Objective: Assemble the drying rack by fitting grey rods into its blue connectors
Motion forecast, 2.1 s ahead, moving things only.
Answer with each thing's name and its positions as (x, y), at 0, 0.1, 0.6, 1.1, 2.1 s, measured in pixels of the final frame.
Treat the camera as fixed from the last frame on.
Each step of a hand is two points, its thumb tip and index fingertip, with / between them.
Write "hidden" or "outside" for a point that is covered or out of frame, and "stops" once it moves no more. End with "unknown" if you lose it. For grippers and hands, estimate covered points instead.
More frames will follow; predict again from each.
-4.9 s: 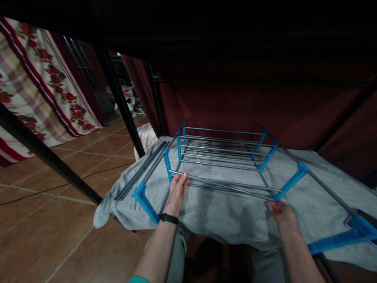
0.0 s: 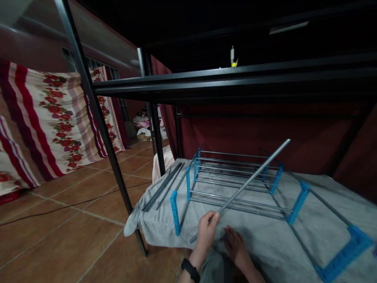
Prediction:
grey metal rod: (240, 190) (233, 195) (231, 198) (234, 209) (225, 206)
left hand: (218, 214)/(219, 222) (217, 215)/(217, 223) (216, 221)/(214, 229) (223, 224)/(221, 223) (204, 206)/(207, 205)
right hand: (226, 242)/(222, 232) (231, 242)/(227, 234) (255, 195)/(252, 194) (263, 186)/(263, 186) (286, 207)/(300, 208)

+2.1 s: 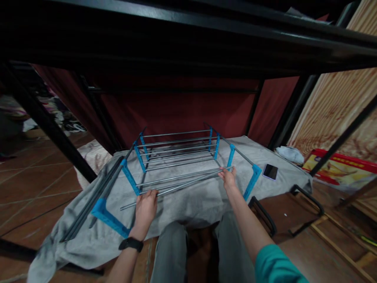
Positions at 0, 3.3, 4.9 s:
grey metal rod: (177, 189) (189, 182) (181, 178)
right hand: (223, 169)/(231, 166) (232, 175)/(236, 175) unknown

